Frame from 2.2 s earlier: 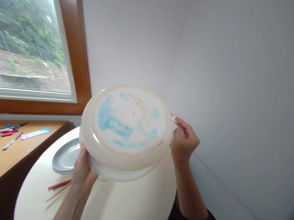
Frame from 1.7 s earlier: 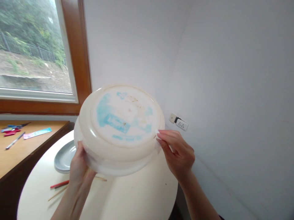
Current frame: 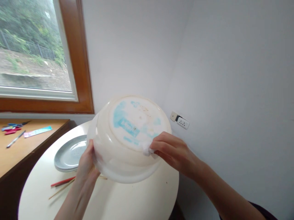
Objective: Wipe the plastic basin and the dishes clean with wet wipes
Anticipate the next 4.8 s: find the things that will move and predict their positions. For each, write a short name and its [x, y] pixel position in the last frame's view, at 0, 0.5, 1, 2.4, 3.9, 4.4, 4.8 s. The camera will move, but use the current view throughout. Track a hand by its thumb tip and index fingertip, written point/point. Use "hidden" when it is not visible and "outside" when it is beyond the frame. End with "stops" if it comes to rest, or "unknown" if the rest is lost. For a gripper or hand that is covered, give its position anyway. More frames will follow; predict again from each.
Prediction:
translucent white plastic basin: [129, 138] [128, 137] [126, 147] [117, 144] [122, 143] [123, 143] [142, 154]
white wet wipe: [148, 149] [146, 152] [175, 136] [159, 138] [135, 164] [165, 148] [177, 147]
left hand: [93, 141]/[98, 135] [92, 140]/[97, 133] [93, 148]/[97, 143] [86, 145]/[92, 146] [93, 142]/[100, 147] [91, 142]/[98, 142] [115, 150]/[120, 147]
right hand: [156, 150]/[151, 151] [155, 151]/[149, 156] [177, 134]/[174, 130] [159, 137]/[156, 136] [143, 161]/[131, 168] [169, 149]/[164, 151] [179, 144]/[177, 143]

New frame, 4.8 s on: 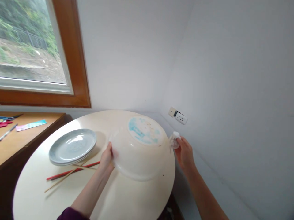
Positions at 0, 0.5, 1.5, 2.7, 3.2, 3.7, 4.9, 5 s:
translucent white plastic basin: [139, 147] [139, 141] [142, 145] [140, 143] stops
white wet wipe: [174, 141] [168, 166] [192, 192] [206, 216] [182, 191] [179, 179] [158, 169] [156, 168]
left hand: [112, 144]/[117, 141] [116, 143]/[120, 140] [125, 152]/[121, 144] [200, 212]/[196, 200] [183, 179]/[179, 174] [175, 167]/[172, 160] [154, 162]/[147, 164] [152, 161]/[145, 168]
right hand: [176, 138]/[175, 137] [167, 163]/[165, 162] [184, 178]/[184, 183] [202, 190]/[215, 203] [208, 188]/[202, 191] [198, 183]/[193, 162] [171, 159]/[166, 158] [169, 157]/[165, 157]

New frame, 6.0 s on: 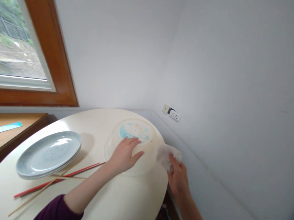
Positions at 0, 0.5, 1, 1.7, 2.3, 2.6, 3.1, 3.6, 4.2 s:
translucent white plastic basin: [132, 146] [132, 146] [132, 146] [134, 149] [135, 149] [133, 150] [137, 150] [136, 153] [136, 153]
white wet wipe: [167, 156] [150, 152] [155, 140] [161, 146] [131, 122] [124, 134] [141, 135] [136, 137] [135, 138]
left hand: [143, 152]/[142, 142] [146, 154]/[137, 134] [145, 158]/[138, 135] [129, 136]/[120, 126] [129, 140]/[119, 127] [127, 135]/[117, 125] [126, 131]/[122, 128] [133, 133]/[130, 135] [130, 133]/[124, 136]
right hand: [167, 153]/[164, 151] [152, 153]/[147, 142] [156, 145]/[148, 137] [166, 140]/[160, 139] [131, 126]/[127, 124] [125, 134]/[123, 140] [144, 131]/[138, 134] unknown

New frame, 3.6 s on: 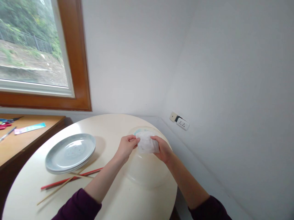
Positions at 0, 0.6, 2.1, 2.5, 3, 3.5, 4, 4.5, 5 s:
white wet wipe: [147, 143] [146, 144] [157, 135] [153, 155] [147, 143] [150, 152] [147, 146] [159, 150] [143, 144]
left hand: [144, 139]/[141, 141] [141, 138]/[135, 141] [146, 147]/[136, 133] [142, 141]/[137, 132] [142, 143]/[137, 133] [138, 146]/[138, 136] [138, 150]/[140, 139] [138, 149]/[139, 138] [138, 150]/[139, 136]

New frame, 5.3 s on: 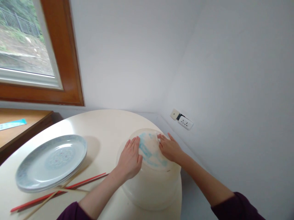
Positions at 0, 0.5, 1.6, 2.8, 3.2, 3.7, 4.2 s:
translucent white plastic basin: [149, 168] [148, 170] [150, 172] [150, 173] [150, 175] [152, 179] [151, 176]
white wet wipe: [159, 140] [157, 146] [159, 148] [158, 138] [161, 145] [167, 152] [168, 149]
left hand: [138, 155]/[139, 139] [139, 156]/[144, 145] [140, 159]/[147, 148] [140, 160]/[146, 149] [139, 161]/[146, 150] stops
right hand: [160, 143]/[156, 136] [159, 151]/[154, 143] [161, 148]/[155, 141] [161, 146]/[156, 140] [165, 150]/[160, 143] [168, 153]/[161, 145] [170, 153]/[163, 146]

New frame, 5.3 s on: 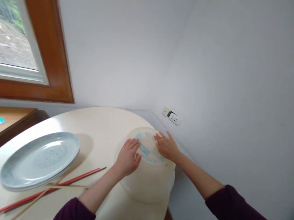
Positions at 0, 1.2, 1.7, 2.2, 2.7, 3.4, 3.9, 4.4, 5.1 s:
translucent white plastic basin: [145, 164] [144, 165] [145, 165] [149, 171] [149, 171] [149, 171] [149, 171] [147, 167] [149, 171]
white wet wipe: [157, 139] [151, 142] [155, 141] [151, 153] [151, 150] [155, 157] [160, 136] [146, 137] [174, 157]
left hand: [136, 154]/[142, 145] [136, 154]/[140, 145] [136, 147]/[139, 140] [149, 151]/[149, 149] [146, 149]/[148, 142] [144, 149]/[147, 152] [142, 146]/[140, 137] [144, 162]/[136, 139] [161, 169]/[149, 149]
right hand: [158, 144]/[153, 138] [153, 144]/[147, 138] [160, 135]/[151, 134] [152, 146]/[148, 145] [151, 147]/[148, 143] [165, 147]/[164, 151] [159, 139]/[159, 137] [150, 143]/[141, 137] [176, 161]/[171, 151]

